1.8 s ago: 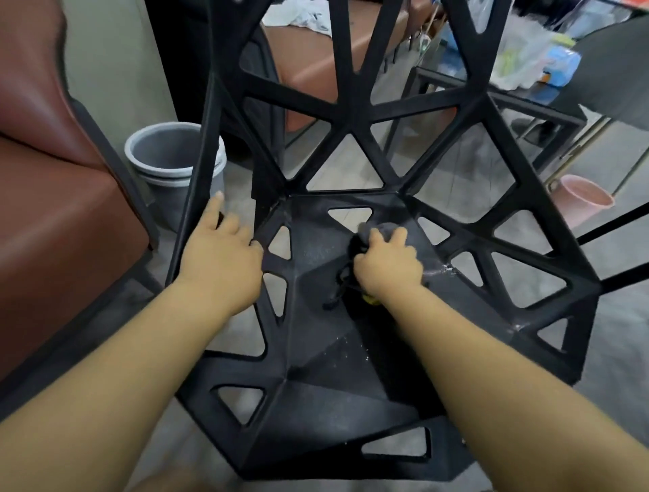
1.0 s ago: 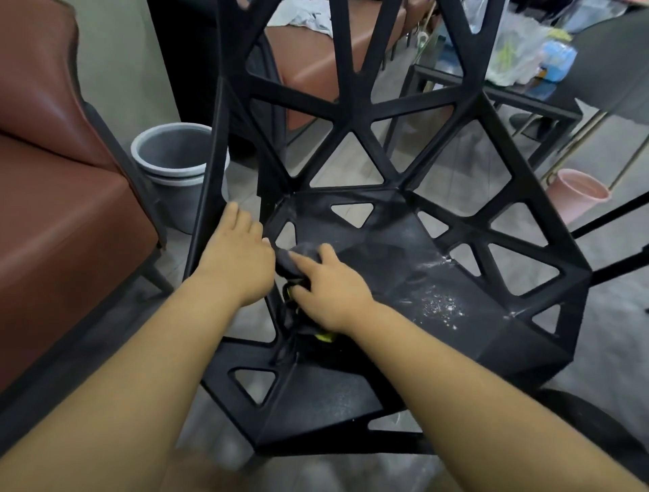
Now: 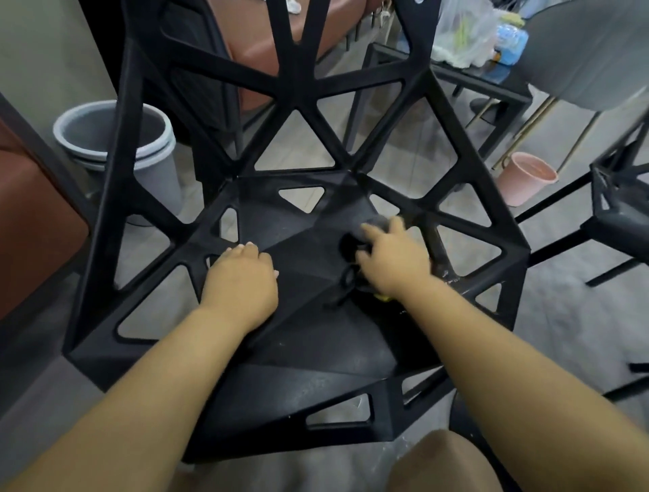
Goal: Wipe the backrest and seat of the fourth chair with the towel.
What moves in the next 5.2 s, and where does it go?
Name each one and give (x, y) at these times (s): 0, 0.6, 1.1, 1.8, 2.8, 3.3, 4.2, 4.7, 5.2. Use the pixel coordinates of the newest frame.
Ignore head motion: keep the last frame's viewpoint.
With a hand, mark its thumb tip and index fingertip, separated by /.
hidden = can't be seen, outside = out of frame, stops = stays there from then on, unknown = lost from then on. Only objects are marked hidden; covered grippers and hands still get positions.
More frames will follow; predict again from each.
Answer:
dark grey and yellow towel: (361, 254) (378, 267) (353, 285) (278, 316) (284, 257) (320, 285) (309, 315) (444, 297) (481, 282)
black lattice chair: (301, 223) (301, 223) (301, 223) (303, 225) (332, 196) (328, 200) (333, 200) (334, 201) (339, 202)
left hand: (275, 263)/(260, 261) (292, 271)/(275, 248) (281, 282)/(276, 256) (202, 338)/(171, 362) (245, 242)/(226, 263) (231, 261)/(214, 278) (281, 289)/(280, 276) (317, 289)/(303, 284) (370, 299)/(341, 294)
right hand: (361, 248)/(364, 221) (376, 262)/(374, 236) (351, 281)/(358, 256) (274, 326)/(263, 281) (281, 257)/(284, 230) (312, 300)/(321, 277) (305, 334)/(319, 297) (447, 289)/(466, 270) (482, 275)/(496, 255)

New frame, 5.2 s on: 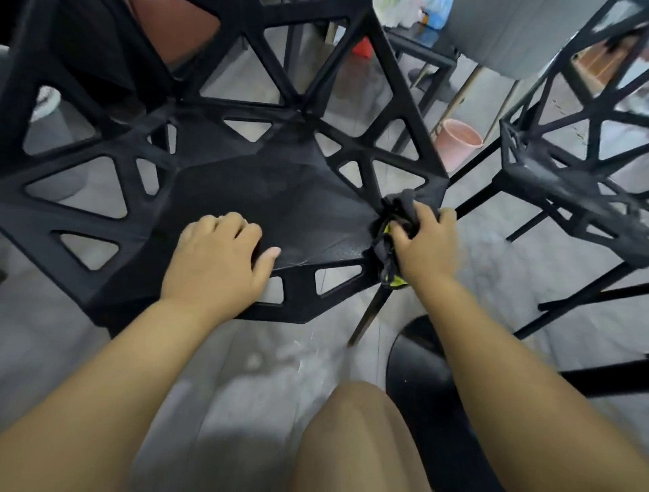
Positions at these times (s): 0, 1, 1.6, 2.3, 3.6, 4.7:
dark grey and yellow towel: (393, 228) (339, 282) (405, 230) (345, 211) (260, 165) (390, 176)
black lattice chair: (248, 154) (228, 174) stops
left hand: (271, 247)/(246, 248) (214, 397)/(214, 295) (273, 268)/(261, 236) (254, 241)/(241, 226) (226, 227)/(227, 231) (289, 221)/(289, 218)
right hand: (393, 220)/(407, 201) (334, 291)/(344, 258) (397, 237)/(405, 205) (340, 205)/(353, 189) (253, 159)/(262, 145) (386, 188)/(393, 159)

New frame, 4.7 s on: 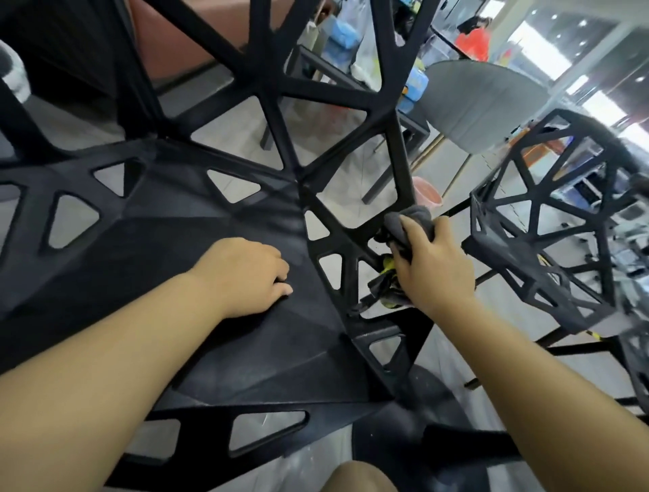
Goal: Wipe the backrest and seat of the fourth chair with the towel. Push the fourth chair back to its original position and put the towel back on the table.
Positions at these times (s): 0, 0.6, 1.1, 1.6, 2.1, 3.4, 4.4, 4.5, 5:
dark grey and yellow towel: (399, 243) (369, 151) (345, 133) (304, 223) (293, 232) (646, 46) hidden hidden hidden
black lattice chair: (231, 213) (231, 213) (231, 213) (231, 213) (231, 213) (238, 182) (209, 192) stops
left hand: (302, 278)/(296, 272) (278, 254)/(274, 262) (251, 243)/(246, 239) (244, 226)/(249, 216) (239, 236)/(238, 224) unknown
right hand: (394, 254)/(403, 227) (369, 149)/(377, 130) (351, 148)/(359, 116) (300, 200)/(296, 196) (299, 225)/(294, 217) outside/(548, 28) unknown

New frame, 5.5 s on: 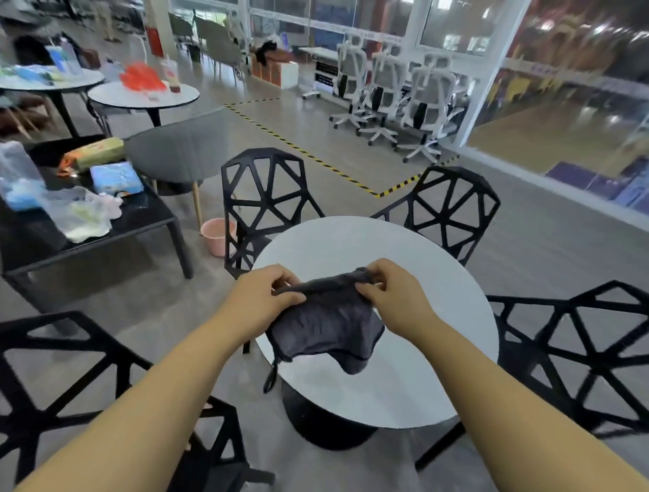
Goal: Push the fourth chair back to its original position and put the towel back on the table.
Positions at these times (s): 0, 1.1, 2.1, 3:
dark grey and yellow towel: (324, 320) (309, 278) (344, 264) (359, 257)
left hand: (304, 294)/(300, 289) (259, 227)/(264, 233) (322, 242)/(316, 248) (340, 265)/(342, 236)
right hand: (356, 282)/(360, 281) (386, 292)/(379, 294) (374, 248)/(382, 261) (382, 241)/(362, 235)

